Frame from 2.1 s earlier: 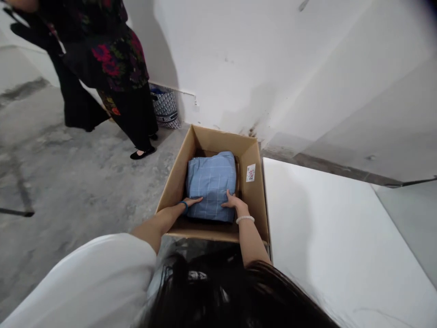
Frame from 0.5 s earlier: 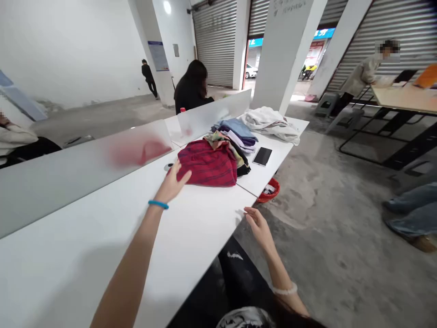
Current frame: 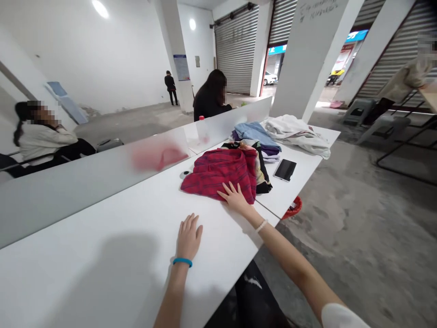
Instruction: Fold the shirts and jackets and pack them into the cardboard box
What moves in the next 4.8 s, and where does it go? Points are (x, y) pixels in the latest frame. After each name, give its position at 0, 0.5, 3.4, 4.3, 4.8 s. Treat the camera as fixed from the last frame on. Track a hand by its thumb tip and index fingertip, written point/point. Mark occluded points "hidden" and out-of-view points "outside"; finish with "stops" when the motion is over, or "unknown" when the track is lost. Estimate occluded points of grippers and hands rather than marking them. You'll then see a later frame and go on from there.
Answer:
red plaid shirt: (222, 174) (225, 161) (157, 284) (185, 271) outside
right hand: (224, 198)/(219, 189) (241, 154)/(243, 153) (169, 273)/(174, 279) (200, 254)/(198, 243) (248, 289)/(243, 286)

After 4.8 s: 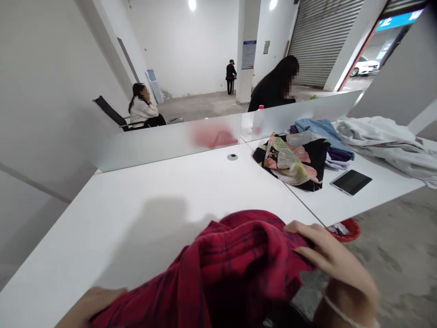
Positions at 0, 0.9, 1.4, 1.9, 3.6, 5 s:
red plaid shirt: (222, 269) (209, 218) (207, 225) (210, 222) (214, 227) (220, 238)
right hand: (286, 240)/(281, 239) (228, 231)/(217, 228) (243, 210)/(237, 210) (309, 230)/(308, 229) (254, 228)/(250, 217) (289, 271)/(278, 271)

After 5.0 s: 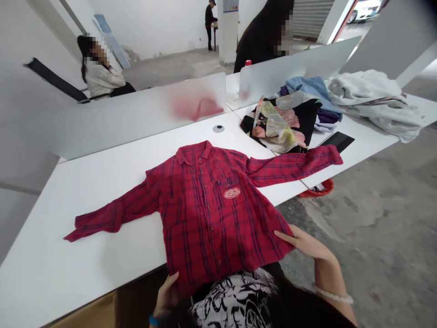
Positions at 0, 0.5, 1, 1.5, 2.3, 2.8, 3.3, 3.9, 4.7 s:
red plaid shirt: (210, 211) (209, 215) (210, 218) (209, 209) (206, 198) (204, 191) (205, 189) (203, 189) (197, 182)
right hand: (274, 232)/(264, 232) (277, 226)/(268, 224) (279, 214)/(274, 210) (200, 172)/(200, 160) unknown

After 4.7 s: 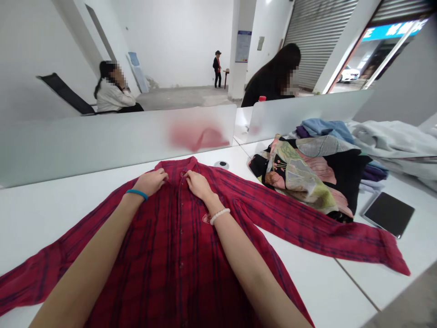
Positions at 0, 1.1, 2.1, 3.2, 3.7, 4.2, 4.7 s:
red plaid shirt: (182, 246) (185, 248) (185, 248) (183, 274) stops
left hand: (165, 180)/(168, 181) (178, 172)/(180, 179) (174, 174)/(175, 176) (182, 214)/(178, 224) (182, 255)/(179, 258) outside outside
right hand: (188, 178)/(184, 178) (183, 179)/(180, 175) (179, 188)/(176, 183) (177, 183)/(174, 185) (175, 185)/(175, 178) (174, 188)/(175, 176) (177, 185)/(175, 177)

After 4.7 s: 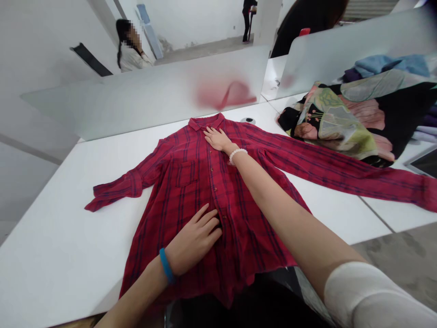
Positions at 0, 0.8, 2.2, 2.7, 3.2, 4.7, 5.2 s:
left hand: (215, 233)/(218, 233) (230, 233)/(230, 234) (234, 230)/(240, 207) (236, 227)/(240, 207) (179, 271)/(184, 245) (179, 190)/(182, 178) (185, 163)/(178, 159)
right hand: (206, 137)/(203, 132) (205, 137)/(205, 130) (206, 125)/(204, 120) (315, 202)/(303, 198) (335, 257)/(332, 246) (193, 175)/(181, 156) (191, 194)/(190, 178)

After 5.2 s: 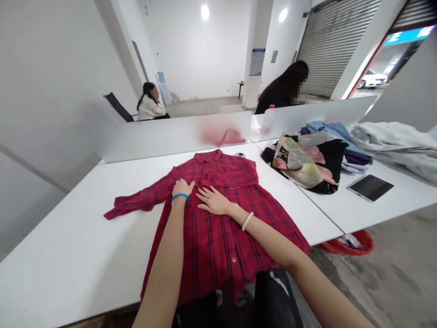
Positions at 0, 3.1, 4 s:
left hand: (193, 182)/(187, 180) (214, 184)/(206, 176) (198, 176)/(199, 172)
right hand: (197, 207)/(196, 195) (240, 175)/(245, 180) (227, 167)/(229, 159)

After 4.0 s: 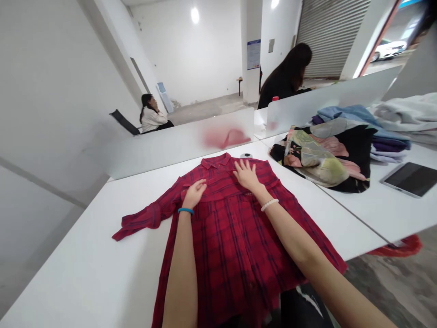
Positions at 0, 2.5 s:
left hand: (204, 185)/(204, 181) (219, 202)/(229, 201)

